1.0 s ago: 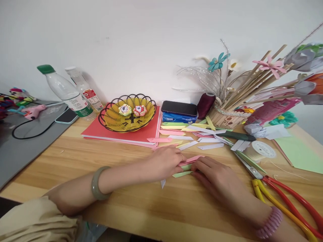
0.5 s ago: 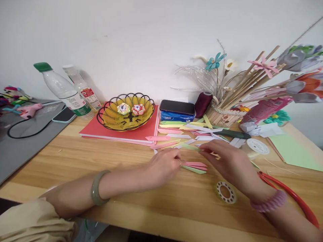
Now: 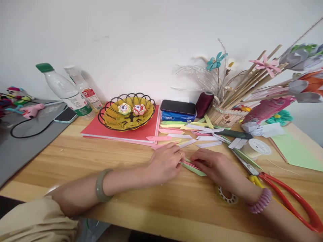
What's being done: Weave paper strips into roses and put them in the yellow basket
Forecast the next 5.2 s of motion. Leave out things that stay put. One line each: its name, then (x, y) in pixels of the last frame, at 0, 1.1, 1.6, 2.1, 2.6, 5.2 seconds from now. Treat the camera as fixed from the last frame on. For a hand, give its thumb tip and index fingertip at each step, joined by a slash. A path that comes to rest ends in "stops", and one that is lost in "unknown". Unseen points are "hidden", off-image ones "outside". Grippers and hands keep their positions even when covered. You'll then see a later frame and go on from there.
bundle of folded colored paper strips: (191, 166) (185, 157) (186, 157) (193, 150) (202, 150) (201, 149)
left hand: (180, 161)/(181, 163) (178, 157)/(186, 151) (181, 158)/(184, 155) (198, 155)/(197, 138) (221, 143)/(220, 161) (214, 154)/(196, 158)
right hand: (194, 160)/(190, 164) (194, 164)/(186, 156) (195, 162)/(186, 154) (197, 158)/(189, 162) (203, 155)/(195, 155) unknown

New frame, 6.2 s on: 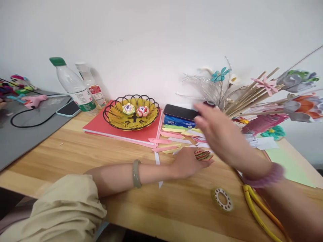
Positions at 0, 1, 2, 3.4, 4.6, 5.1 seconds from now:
bundle of folded colored paper strips: (202, 155) (203, 147) (205, 147) (191, 162) (189, 159) (188, 159)
left hand: (214, 160)/(199, 163) (209, 152)/(202, 144) (205, 150)/(201, 142) (185, 161)/(188, 161) (186, 163)/(184, 159) (183, 159)/(184, 155)
right hand: (193, 123)/(189, 109) (197, 150)/(200, 157) (199, 149)/(198, 143) (199, 167)/(195, 163) (200, 166)/(190, 154) (197, 165)/(191, 159)

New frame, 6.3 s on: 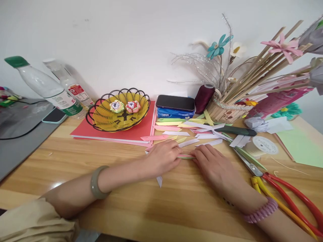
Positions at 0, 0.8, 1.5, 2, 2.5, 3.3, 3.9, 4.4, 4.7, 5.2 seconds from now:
bundle of folded colored paper strips: (186, 155) (215, 167) (213, 180) (196, 133) (191, 132) (199, 139) (199, 142) (197, 152) (200, 154) (203, 154)
left hand: (179, 156)/(181, 155) (239, 196)/(236, 173) (258, 207)/(231, 200) (216, 129)/(208, 138) (204, 131)/(202, 136) (209, 143)/(210, 150) (203, 149)/(209, 157) (210, 141)/(213, 161) (208, 145)/(218, 164) (217, 152)/(205, 165)
right hand: (195, 160)/(192, 159) (219, 191)/(207, 189) (223, 197)/(205, 177) unknown

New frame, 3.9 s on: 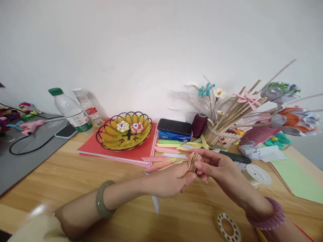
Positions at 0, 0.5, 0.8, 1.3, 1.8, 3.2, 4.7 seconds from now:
bundle of folded colored paper strips: (192, 166) (190, 176) (192, 178) (195, 178) (198, 163) (189, 154) (187, 153)
left hand: (196, 173)/(202, 182) (199, 167)/(204, 186) (198, 170)/(207, 189) (205, 177)/(196, 189) (188, 164)/(190, 164) (194, 163)/(187, 147) (191, 155)/(188, 144)
right hand: (193, 163)/(189, 159) (199, 165)/(199, 168) (200, 165)/(202, 169) (202, 170)/(195, 164) (193, 169)/(191, 157) (197, 164)/(191, 156) (193, 164)/(187, 153)

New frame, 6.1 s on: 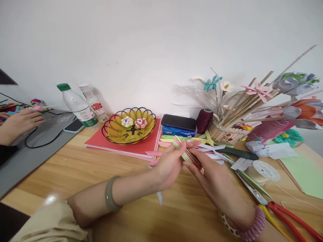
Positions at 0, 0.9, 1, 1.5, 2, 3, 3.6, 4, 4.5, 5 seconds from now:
bundle of folded colored paper strips: (185, 151) (182, 151) (183, 151) (167, 134) (181, 148) (183, 149) (185, 153) (192, 184) (191, 182) (191, 181)
folded pink paper strip: hidden hidden hidden (194, 140) (183, 145) hidden hidden hidden hidden hidden
left hand: (188, 140)/(197, 143) (182, 138)/(191, 142) (183, 140)/(192, 143) (166, 125)/(170, 128) (181, 137)/(185, 136) (184, 140)/(190, 137) (191, 151)/(196, 147) (188, 186)/(200, 183) (189, 181)/(192, 182) (184, 182)/(185, 176)
right hand: (188, 161)/(186, 151) (195, 162)/(191, 156) (195, 162)/(192, 158) (206, 152)/(205, 153) (194, 160)/(190, 158) (194, 159)/(185, 146) (197, 166)/(188, 155) (203, 189)/(193, 180) (207, 189)/(194, 180) (202, 186)/(196, 182)

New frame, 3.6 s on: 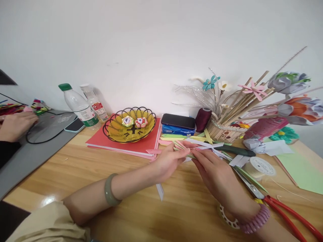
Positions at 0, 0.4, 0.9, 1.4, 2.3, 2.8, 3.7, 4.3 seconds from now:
bundle of folded colored paper strips: (185, 150) (192, 180) (191, 178) (191, 177) (184, 175) (185, 176) (183, 176) (182, 176)
left hand: (191, 148)/(195, 144) (188, 181)/(199, 179) (189, 177)/(192, 178) (184, 178)/(185, 173) (180, 177)/(177, 167) (175, 188)/(180, 155) (163, 193)/(170, 167) (181, 185)/(182, 169)
right hand: (197, 163)/(188, 152) (203, 185)/(193, 177) (206, 185)/(194, 176) (201, 182)/(196, 178) (202, 186)/(194, 178) (199, 185)/(192, 180) (204, 187)/(194, 183) (200, 184)/(193, 183)

